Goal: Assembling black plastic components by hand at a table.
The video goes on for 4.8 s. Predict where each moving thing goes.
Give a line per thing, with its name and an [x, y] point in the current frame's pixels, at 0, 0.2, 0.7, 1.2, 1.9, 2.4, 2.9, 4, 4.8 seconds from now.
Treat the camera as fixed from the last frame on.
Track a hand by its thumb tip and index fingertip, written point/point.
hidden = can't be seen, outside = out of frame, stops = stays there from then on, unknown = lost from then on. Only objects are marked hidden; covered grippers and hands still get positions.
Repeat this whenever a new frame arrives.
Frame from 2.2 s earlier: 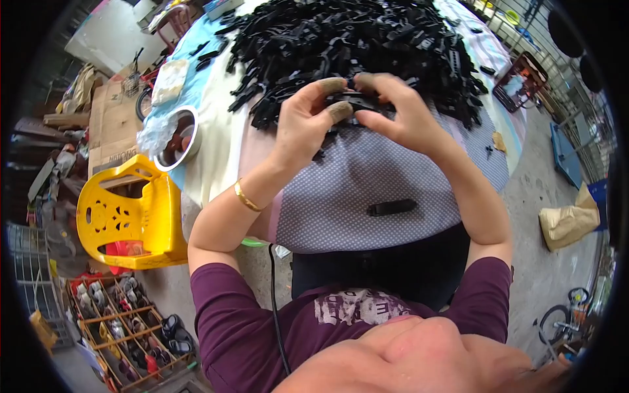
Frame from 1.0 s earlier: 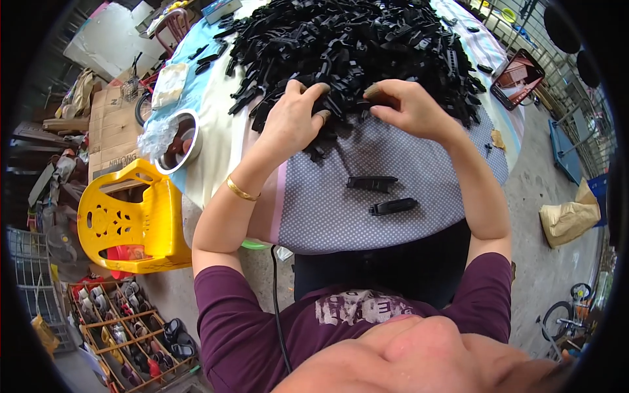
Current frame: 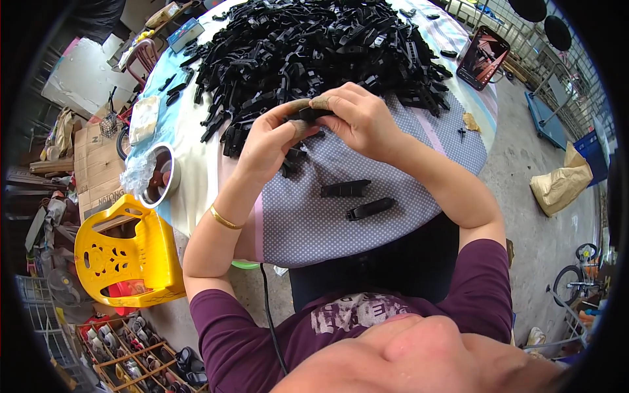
black plastic clip: [313, 114] [311, 119] [319, 117] [352, 174] stops
black plastic clip: hidden hidden hidden hidden [319, 120] [323, 120] [326, 115] [360, 161] [360, 161]
left hand: [304, 118]/[309, 103] [314, 121]/[316, 106] [317, 129]/[310, 90] [314, 139]/[326, 126] [300, 113]/[311, 110] [309, 116]/[320, 114] [317, 122]/[314, 111] [328, 134]/[326, 117] [312, 125]/[318, 107]
right hand: [323, 118]/[319, 103] [323, 127]/[316, 112] [328, 134]/[317, 105] [348, 94]/[338, 85] [374, 100]/[373, 93] [334, 121]/[329, 103] [328, 123]/[322, 97] [362, 121]/[359, 108] [334, 119]/[327, 104]

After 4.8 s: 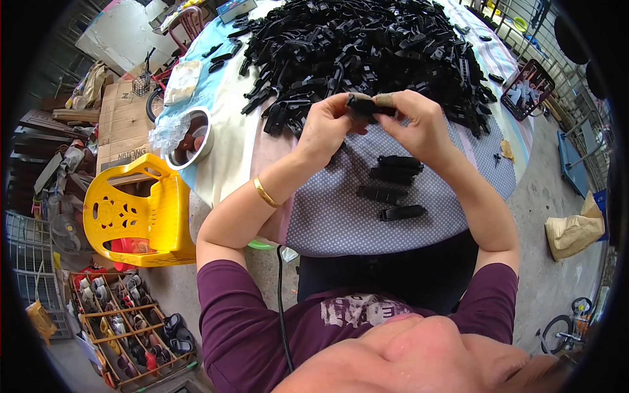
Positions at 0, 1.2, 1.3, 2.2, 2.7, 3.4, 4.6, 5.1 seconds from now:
black plastic clip: [366, 106] [406, 181] [406, 181] [406, 181] [406, 181] [406, 181] hidden hidden
black plastic clip: hidden hidden hidden [381, 118] [365, 107] [370, 112] [415, 189] [415, 189]
black plastic clip: hidden hidden hidden hidden hidden hidden [354, 116] [365, 106]
left hand: [358, 119]/[366, 103] [388, 157]/[397, 142] [366, 127]/[375, 113] [352, 138]/[357, 124] [359, 118]/[361, 104] [366, 120]/[368, 94] [350, 114]/[351, 95] [348, 96]/[364, 95]
right hand: [382, 119]/[378, 102] [413, 63]/[412, 44] [413, 64]/[411, 48] [391, 120]/[389, 113] [385, 114]/[378, 99] [376, 128]/[377, 103] [379, 107]/[371, 102] [374, 117]/[375, 97]

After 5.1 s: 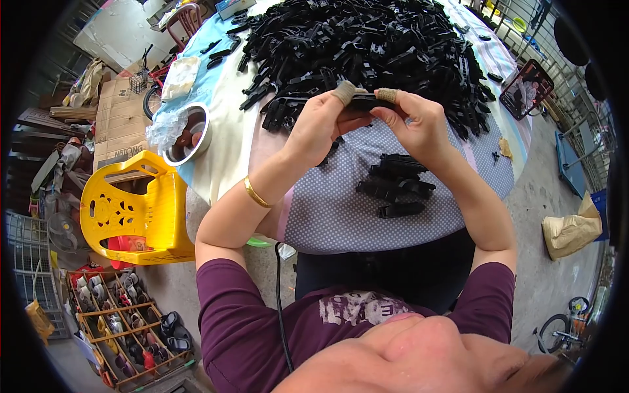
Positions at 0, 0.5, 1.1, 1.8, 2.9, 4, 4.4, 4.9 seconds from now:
black plastic clip: [366, 102] [367, 100] [388, 126] [408, 187] [408, 187] [408, 187] hidden hidden
black plastic clip: hidden hidden hidden [350, 98] [364, 106] [371, 111] [413, 198] [413, 198]
left hand: [348, 92]/[365, 91] [365, 105]/[365, 91] [383, 139]/[387, 120] [347, 86]/[356, 88] [351, 93]/[365, 99] [373, 127]/[376, 104] [391, 166]/[402, 146] [368, 118]/[373, 90]
right hand: [375, 113]/[376, 93] [373, 117]/[383, 97] [408, 84]/[399, 74] [400, 84]/[399, 78] [382, 102]/[378, 93] [388, 123]/[384, 103] [417, 94]/[409, 82] [406, 68]/[400, 55]

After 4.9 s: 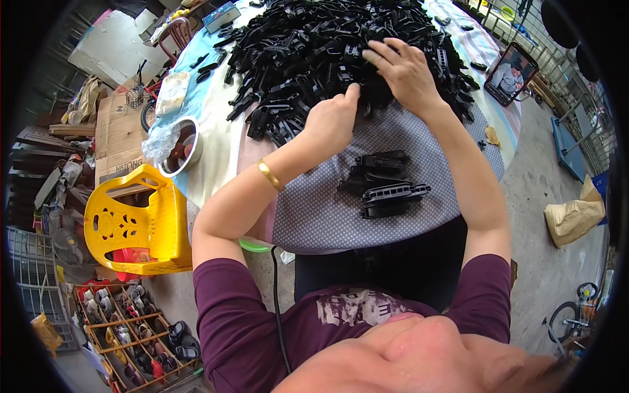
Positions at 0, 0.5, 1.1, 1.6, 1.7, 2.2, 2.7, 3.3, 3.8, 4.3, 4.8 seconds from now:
black plastic clip: hidden [340, 90] [352, 108] [358, 104] [359, 103] [381, 157] stops
black plastic clip: hidden hidden hidden hidden hidden hidden [368, 94] [355, 100] [359, 102] [373, 146] [373, 146]
left hand: [348, 118]/[351, 91] [334, 100]/[341, 93] [343, 115]/[354, 100] [343, 113]/[347, 80] [343, 112]/[347, 80] [376, 137]/[384, 119] [345, 101]/[350, 101] [347, 108]/[351, 105] [342, 113]/[344, 97] [398, 124]/[382, 115] [370, 117]/[372, 106]
right hand: [381, 65]/[374, 54] [359, 86]/[354, 73] [353, 115]/[350, 97] [358, 123]/[350, 96] [359, 121]/[351, 95] [429, 105]/[434, 97] [383, 96]/[373, 78] [369, 109]/[358, 96] [372, 116]/[364, 94] [398, 55]/[401, 43] [413, 85]/[419, 70]

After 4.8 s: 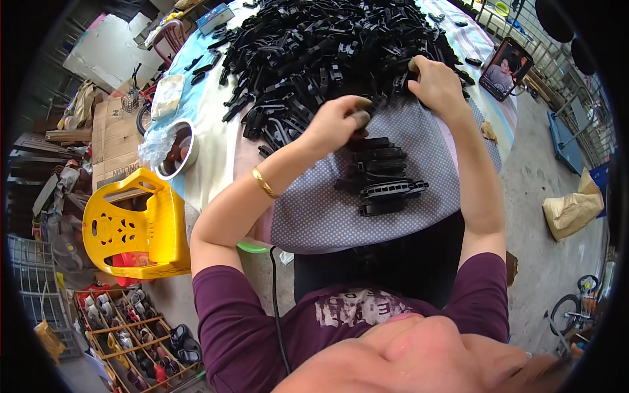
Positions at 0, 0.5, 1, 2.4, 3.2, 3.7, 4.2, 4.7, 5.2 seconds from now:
black plastic clip: [371, 108] [346, 94] [347, 98] [379, 153] [379, 153] [379, 153] hidden hidden hidden
black plastic clip: hidden hidden hidden [354, 90] [344, 99] [351, 98] [376, 144] stops
black plastic clip: hidden hidden hidden hidden hidden hidden [366, 105] [353, 94] [345, 98]
left hand: [365, 115]/[366, 104] [328, 92]/[343, 87] [335, 107]/[345, 96] [346, 103]/[345, 85] [337, 97]/[342, 88] [349, 107]/[348, 82] [369, 122]/[366, 102] [328, 100]/[346, 98] [342, 110]/[343, 98]
right hand: [407, 81]/[412, 67] [379, 84]/[367, 69] [353, 113]/[358, 93] [407, 78]/[404, 60] [363, 106]/[351, 91] [357, 114]/[354, 90] [391, 104]/[376, 91] [373, 104]/[374, 90] [363, 110]/[363, 96]

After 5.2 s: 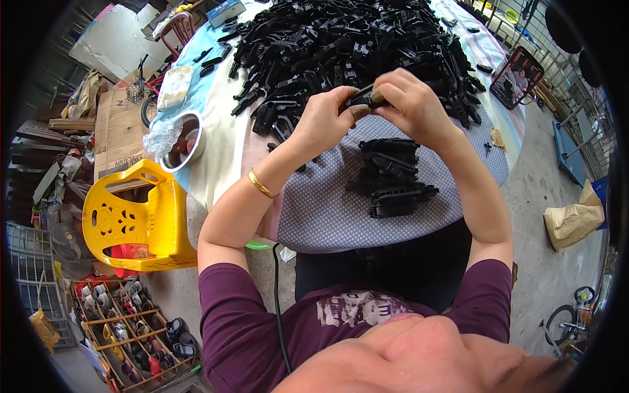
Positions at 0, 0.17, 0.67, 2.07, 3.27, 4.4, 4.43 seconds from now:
black plastic clip: [361, 97] [377, 101] [381, 117] [393, 145] [393, 145] hidden hidden
black plastic clip: hidden hidden hidden [345, 94] [362, 98] [382, 135] [382, 135]
left hand: [357, 110]/[359, 98] [356, 109]/[358, 92] [372, 127]/[371, 114] [354, 104]/[349, 88] [358, 106]/[357, 81] [357, 116]/[361, 103] [358, 117]/[362, 105]
right hand: [379, 111]/[380, 97] [376, 112]/[373, 86] [393, 99]/[387, 80] [378, 95]/[371, 83] [364, 119]/[364, 95] [389, 76]/[379, 64] [397, 67]/[388, 53]

